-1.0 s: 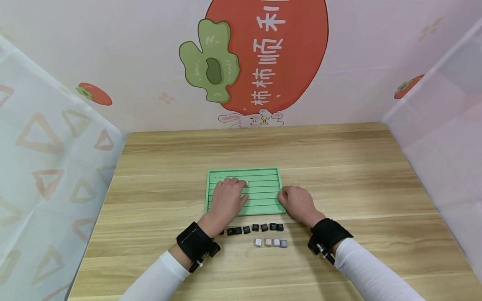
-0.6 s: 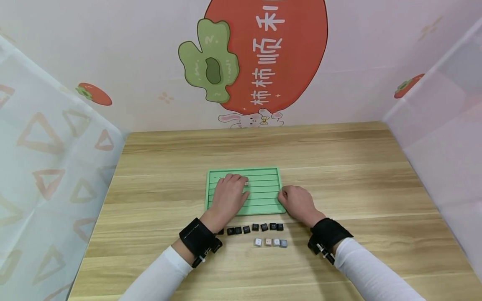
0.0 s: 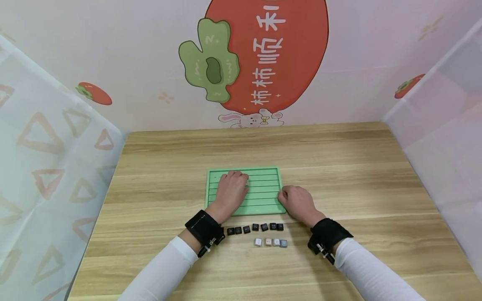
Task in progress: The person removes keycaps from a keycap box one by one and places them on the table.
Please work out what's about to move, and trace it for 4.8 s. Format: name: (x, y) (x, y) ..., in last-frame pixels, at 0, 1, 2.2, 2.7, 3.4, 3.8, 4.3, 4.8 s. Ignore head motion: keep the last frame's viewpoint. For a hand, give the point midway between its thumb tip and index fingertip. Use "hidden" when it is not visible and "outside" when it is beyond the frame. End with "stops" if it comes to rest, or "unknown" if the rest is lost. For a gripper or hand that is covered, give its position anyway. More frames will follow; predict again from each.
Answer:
peach keycap: (246, 183) (247, 181) (245, 187) (246, 193) (244, 201) (242, 204) (242, 210) (245, 217)
left hand: (244, 185) (243, 182) (243, 187) (245, 194) (243, 200) (241, 204) (242, 210) (243, 216)

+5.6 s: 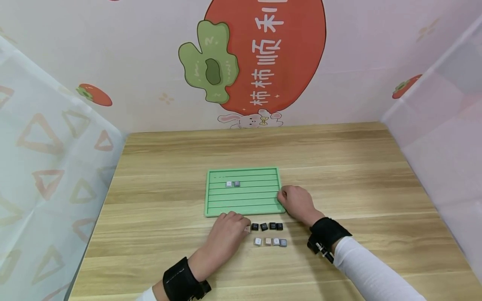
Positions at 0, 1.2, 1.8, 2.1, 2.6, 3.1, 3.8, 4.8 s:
peach keycap: (247, 228) (249, 240) (249, 241) (248, 242) (248, 243) (249, 242) hidden (247, 242)
left hand: (245, 229) (247, 242) (247, 242) (247, 242) (246, 243) (248, 246) (249, 240) (246, 228)

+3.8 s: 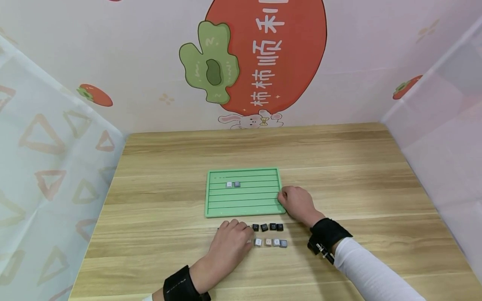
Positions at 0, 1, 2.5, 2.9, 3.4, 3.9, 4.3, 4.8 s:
left hand: (249, 241) (246, 228) (238, 212) (237, 206) (236, 199) (235, 193) (235, 191) (236, 186)

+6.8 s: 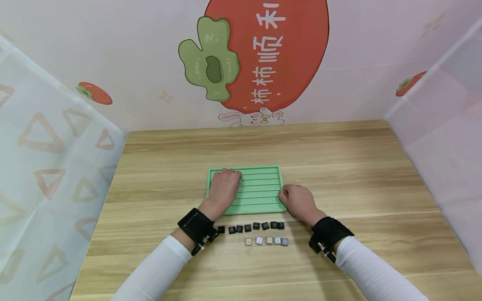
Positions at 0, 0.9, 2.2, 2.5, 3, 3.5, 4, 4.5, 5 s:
gray-blue keycap: (239, 181) (238, 181) (237, 191) (238, 192) (239, 196) (240, 198) (239, 202) (240, 206) (240, 210)
left hand: (237, 181) (237, 182) (236, 191) (237, 194) (238, 197) (237, 198) (238, 203) (239, 208) (240, 211)

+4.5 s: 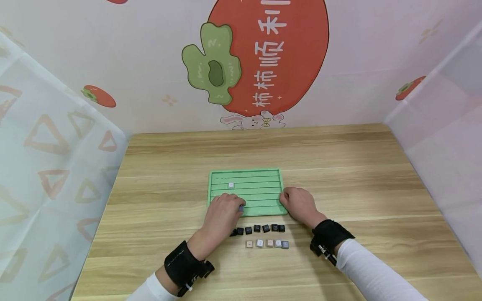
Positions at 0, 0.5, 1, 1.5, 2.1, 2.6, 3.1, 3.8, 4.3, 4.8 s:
gray-blue keycap: (241, 208) (241, 212) (241, 216) (241, 220) (242, 226) (242, 232) (241, 236) (244, 242) stops
left hand: (240, 209) (241, 213) (241, 217) (241, 221) (241, 227) (242, 235) (241, 239) (242, 243) stops

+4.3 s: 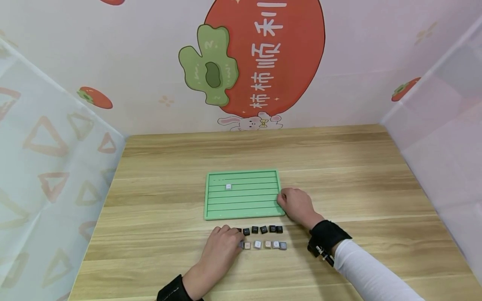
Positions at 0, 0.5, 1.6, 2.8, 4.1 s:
left hand: (239, 247) (238, 247) (243, 232) (234, 211) (228, 193)

